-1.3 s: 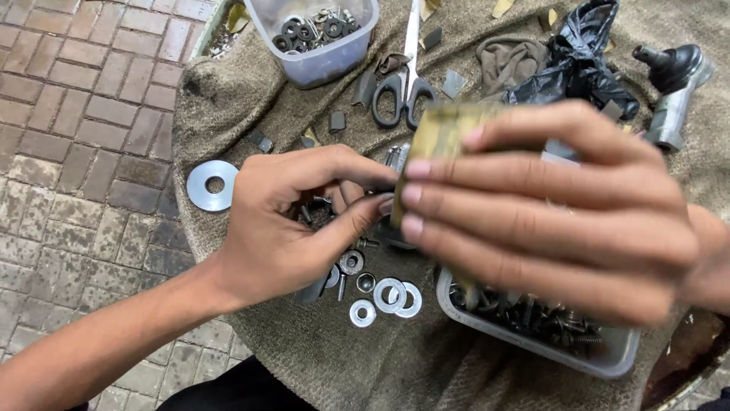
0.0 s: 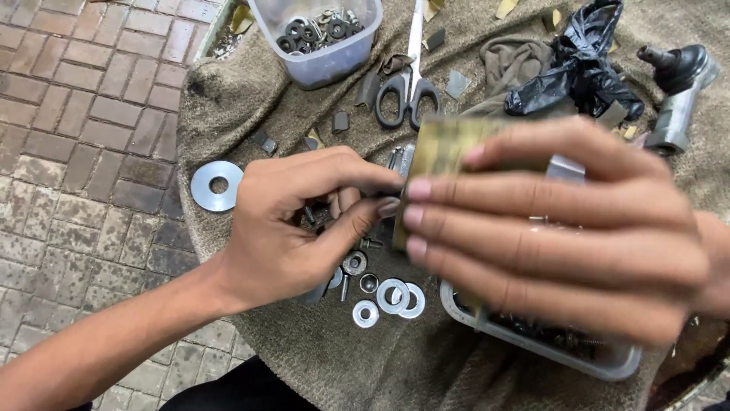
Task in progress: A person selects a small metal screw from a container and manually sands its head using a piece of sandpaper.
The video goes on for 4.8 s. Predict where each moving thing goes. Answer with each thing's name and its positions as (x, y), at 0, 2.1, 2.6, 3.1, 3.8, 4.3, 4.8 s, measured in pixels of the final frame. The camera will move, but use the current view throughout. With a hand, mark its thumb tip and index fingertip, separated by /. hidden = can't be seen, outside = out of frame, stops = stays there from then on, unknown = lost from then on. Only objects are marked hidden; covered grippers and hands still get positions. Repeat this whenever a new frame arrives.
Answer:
yellow-backed sandpaper piece: (454, 188) (471, 163) stops
right hand: (411, 253)/(404, 237) (420, 226)/(411, 209) (422, 221)/(412, 205) (413, 246)/(403, 228) (420, 253)/(401, 230) (433, 256)/(407, 229) (413, 278)/(402, 256)

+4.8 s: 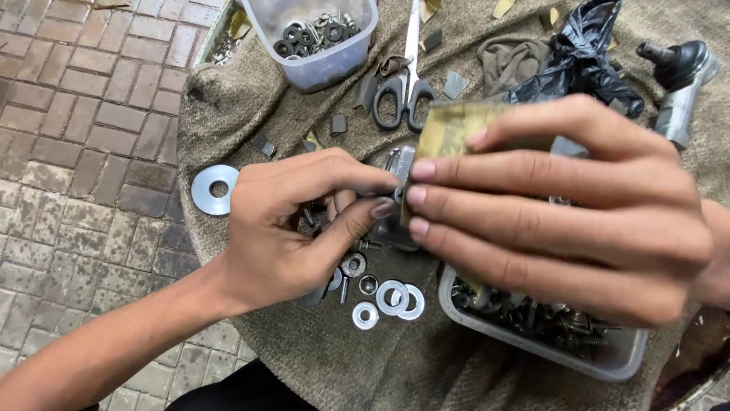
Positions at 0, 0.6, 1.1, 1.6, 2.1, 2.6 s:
yellow-backed sandpaper piece: (463, 171) (455, 206) (476, 142) (473, 127) (454, 144) (449, 160)
small Phillips-head metal screw: (398, 194) (398, 206) (405, 209) (394, 197) (394, 186) hidden
right hand: (408, 283)/(397, 261) (421, 256)/(404, 233) (458, 197)/(416, 183) (514, 149)/(431, 153) (463, 225)/(403, 193) (417, 254)/(391, 227)

